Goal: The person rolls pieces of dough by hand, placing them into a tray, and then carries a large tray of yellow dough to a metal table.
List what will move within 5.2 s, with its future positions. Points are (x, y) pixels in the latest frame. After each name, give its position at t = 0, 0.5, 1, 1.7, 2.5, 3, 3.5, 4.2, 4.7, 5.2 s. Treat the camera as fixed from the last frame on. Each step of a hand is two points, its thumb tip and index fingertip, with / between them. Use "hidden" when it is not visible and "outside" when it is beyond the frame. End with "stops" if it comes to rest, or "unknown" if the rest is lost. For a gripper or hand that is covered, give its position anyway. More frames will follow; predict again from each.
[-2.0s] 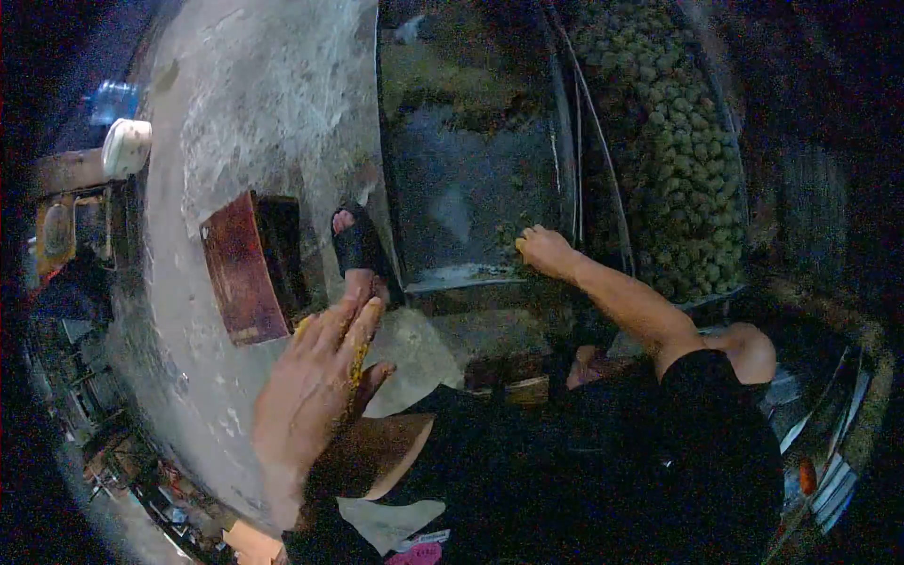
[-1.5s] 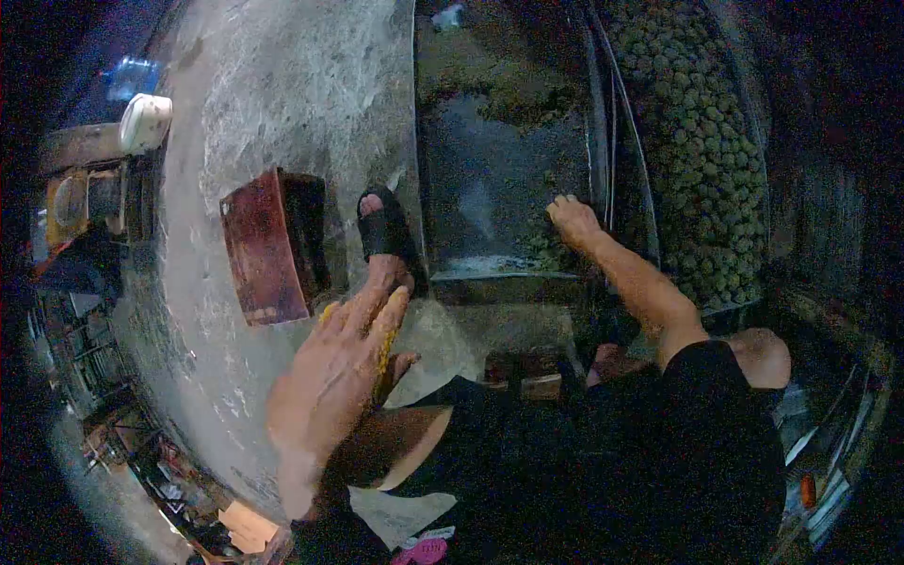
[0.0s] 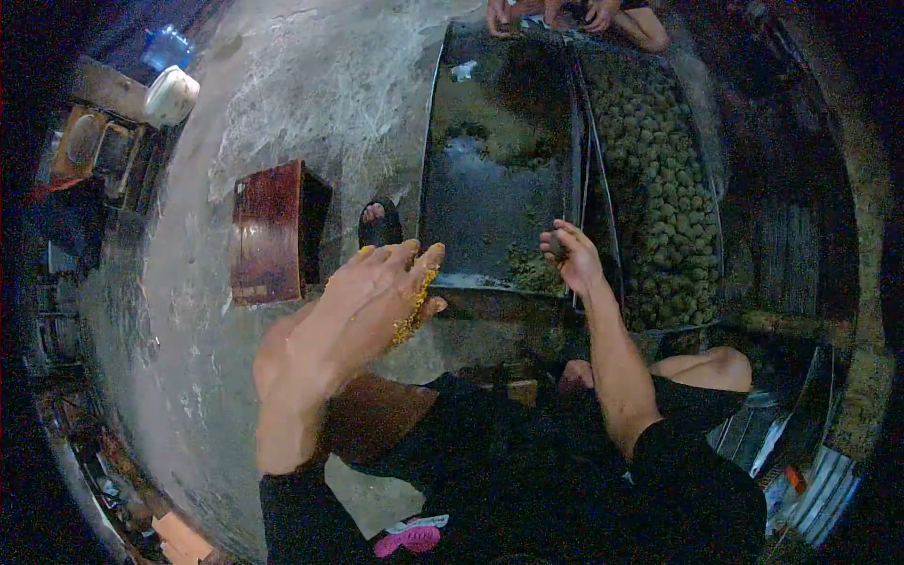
dark green dough ball: hidden hidden hidden hidden (514, 274) (508, 246) (525, 251) (551, 260) stops
left hand: (436, 298)/(434, 246) (433, 301)/(430, 248) (435, 300)/(434, 248) (433, 291)/(438, 234) (411, 288)/(412, 237) (415, 275)/(411, 231) (444, 286)/(445, 231) (464, 270)/(455, 238) (463, 271)/(451, 243) (462, 272)/(449, 248)
right hand: (563, 223)/(551, 230) (554, 223)/(548, 234) (553, 221)/(549, 236) (693, 159)/(683, 159) (522, 272)/(522, 270) (507, 244)/(508, 240) (529, 242)/(545, 240) (542, 244)/(545, 250) (550, 236)/(549, 249) (558, 230)/(553, 250)

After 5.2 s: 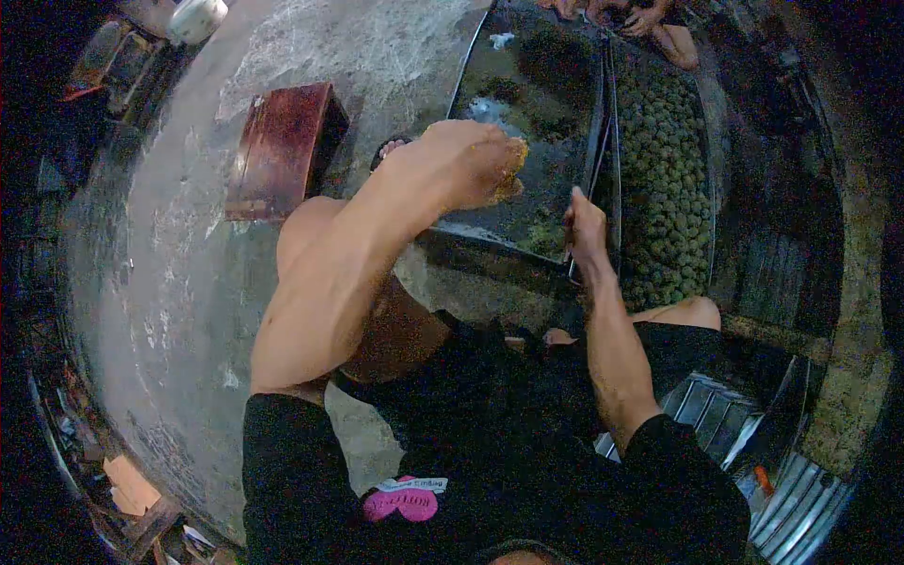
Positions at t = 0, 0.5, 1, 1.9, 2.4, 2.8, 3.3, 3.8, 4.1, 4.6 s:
dark green dough ball: hidden hidden hidden (556, 210) (560, 192) hidden hidden hidden (568, 211) (562, 213)
left hand: (512, 187)/(501, 165) (508, 189)/(506, 152) (497, 192)/(505, 142) (486, 179)/(499, 139) (481, 170)/(483, 127) (487, 185)/(495, 139) (488, 197)/(490, 161) (484, 203)/(480, 170) (486, 203)/(481, 172) (490, 194)/(489, 174)
right hand: (578, 191)/(570, 210) (583, 190)/(577, 206) (645, 204)/(635, 216) (561, 214)/(561, 211) (557, 180)/(557, 187) (548, 203)/(552, 213) (562, 199)/(572, 207) (578, 188)/(575, 207) (580, 186)/(570, 200) (567, 188)/(564, 202)

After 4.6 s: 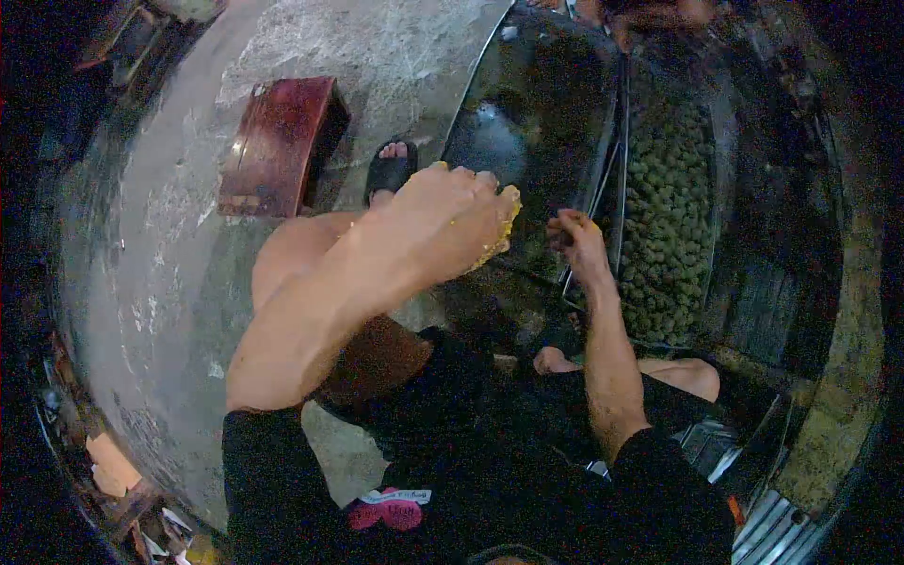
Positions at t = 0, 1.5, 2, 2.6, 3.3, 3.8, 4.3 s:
left hand: (493, 228)/(493, 204) (498, 223)/(517, 174) (478, 215)/(491, 167) (494, 225)/(503, 173) (469, 229)/(479, 188) (486, 232)/(494, 191) (498, 233)/(510, 190)
right hand: (570, 210)/(565, 224) (535, 259)/(532, 244) (543, 232)/(542, 228) (543, 233)/(552, 238) (544, 238)/(557, 236) (549, 240)/(564, 246) (553, 240)/(565, 248)

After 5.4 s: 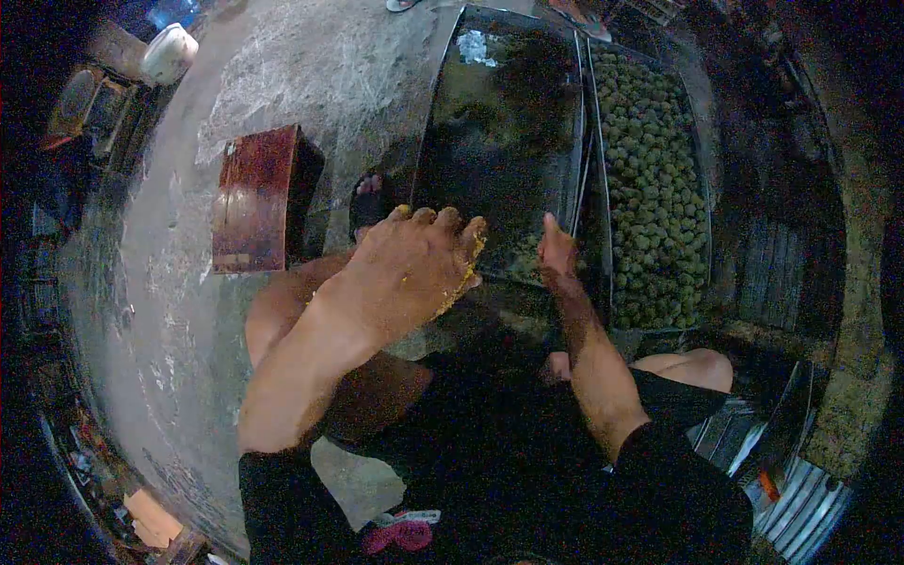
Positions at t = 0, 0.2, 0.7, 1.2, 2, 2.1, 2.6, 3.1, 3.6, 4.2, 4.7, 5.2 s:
dark green dough ball: (542, 251) (542, 247) (560, 241) (681, 183) hidden hidden hidden hidden hidden hidden hidden hidden
dark green dough ball: hidden hidden hidden hidden hidden (538, 229) (544, 232) hidden hidden (556, 237) (555, 232) (553, 225)
left hand: (471, 275)/(474, 230) (469, 276)/(471, 229) (477, 283)/(485, 226) (450, 269)/(462, 215) (448, 251)/(456, 199) (442, 259)/(454, 202) (443, 253)/(449, 197) (447, 260)/(459, 208) (455, 268)/(460, 213) (453, 272)/(464, 213) (459, 272)/(467, 216) (461, 274)/(465, 218)
right hand: (543, 223)/(543, 247) (552, 221)/(543, 231) (574, 216)/(562, 224) (693, 179)/(682, 178) (537, 257)/(536, 251) (539, 234)/(540, 229) (536, 219)/(539, 222) (527, 249)/(539, 245) (536, 241)/(542, 246) (566, 217)/(556, 220) (566, 207)/(555, 219) (564, 200)/(556, 218)

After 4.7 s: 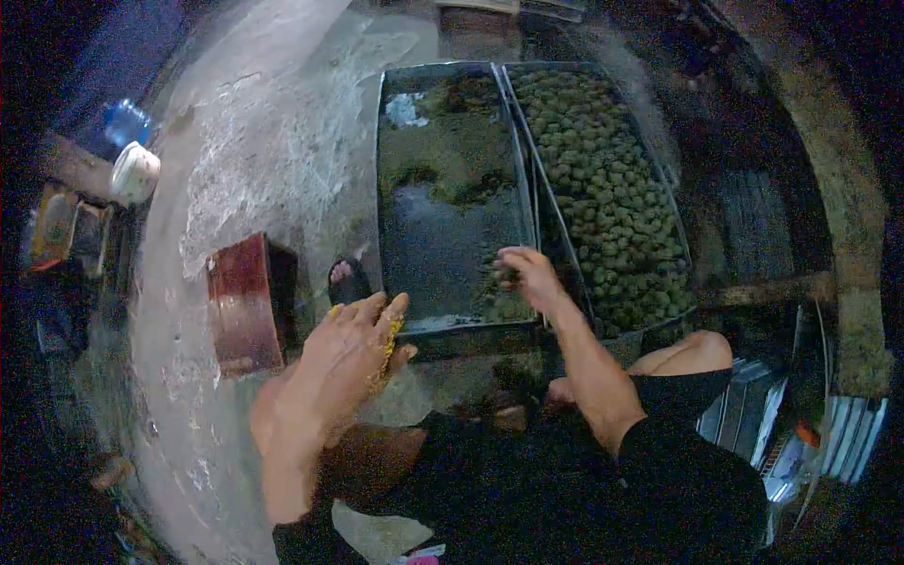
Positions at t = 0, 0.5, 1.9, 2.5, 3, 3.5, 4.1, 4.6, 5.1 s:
dark green dough ball: hidden hidden hidden (498, 271) hidden hidden hidden hidden (522, 277)
left hand: (404, 347)/(399, 296) (405, 348)/(398, 299) (401, 334)/(394, 281) (385, 333)/(377, 287) (388, 346)/(386, 295) (389, 359)/(379, 308) (395, 363)/(392, 306) (407, 356)/(397, 306) (407, 355)/(399, 305)
right hand: (513, 246)/(507, 260) (509, 240)/(508, 259) (507, 310)/(499, 303) (499, 270)/(504, 267) (496, 285)/(512, 279) (500, 282)/(519, 285) (505, 271)/(510, 272) (513, 253)/(515, 278) (523, 244)/(520, 262)

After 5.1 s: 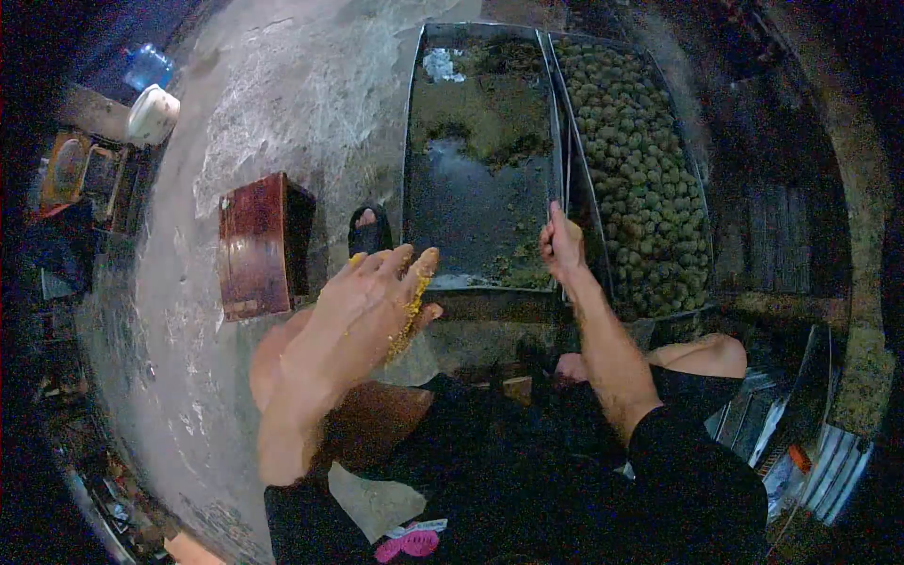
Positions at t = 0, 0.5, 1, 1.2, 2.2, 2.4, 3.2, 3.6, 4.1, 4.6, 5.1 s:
dark green dough ball: (549, 243) (620, 198) hidden hidden hidden hidden hidden hidden hidden hidden hidden
dark green dough ball: hidden hidden hidden hidden (515, 239) (527, 244) (525, 249) (532, 240) (536, 233) (562, 224) (665, 153)
left hand: (433, 305)/(430, 250) (438, 289)/(463, 238) (426, 284)/(428, 229) (413, 294)/(423, 232) (400, 292)/(398, 241) (406, 291)/(404, 243) (404, 299)/(406, 247) (407, 304)/(406, 247) (407, 302)/(408, 244) (423, 291)/(434, 235) (425, 291)/(427, 231)
right hand: (555, 210)/(550, 227) (634, 169)/(625, 184) (545, 178)/(545, 170) (510, 251)/(509, 235) (511, 231)/(512, 233) (517, 228)/(518, 233) (525, 218)/(526, 237) (538, 215)/(529, 227) (540, 205)/(531, 220) (574, 200)/(560, 215) (676, 136)/(671, 137)

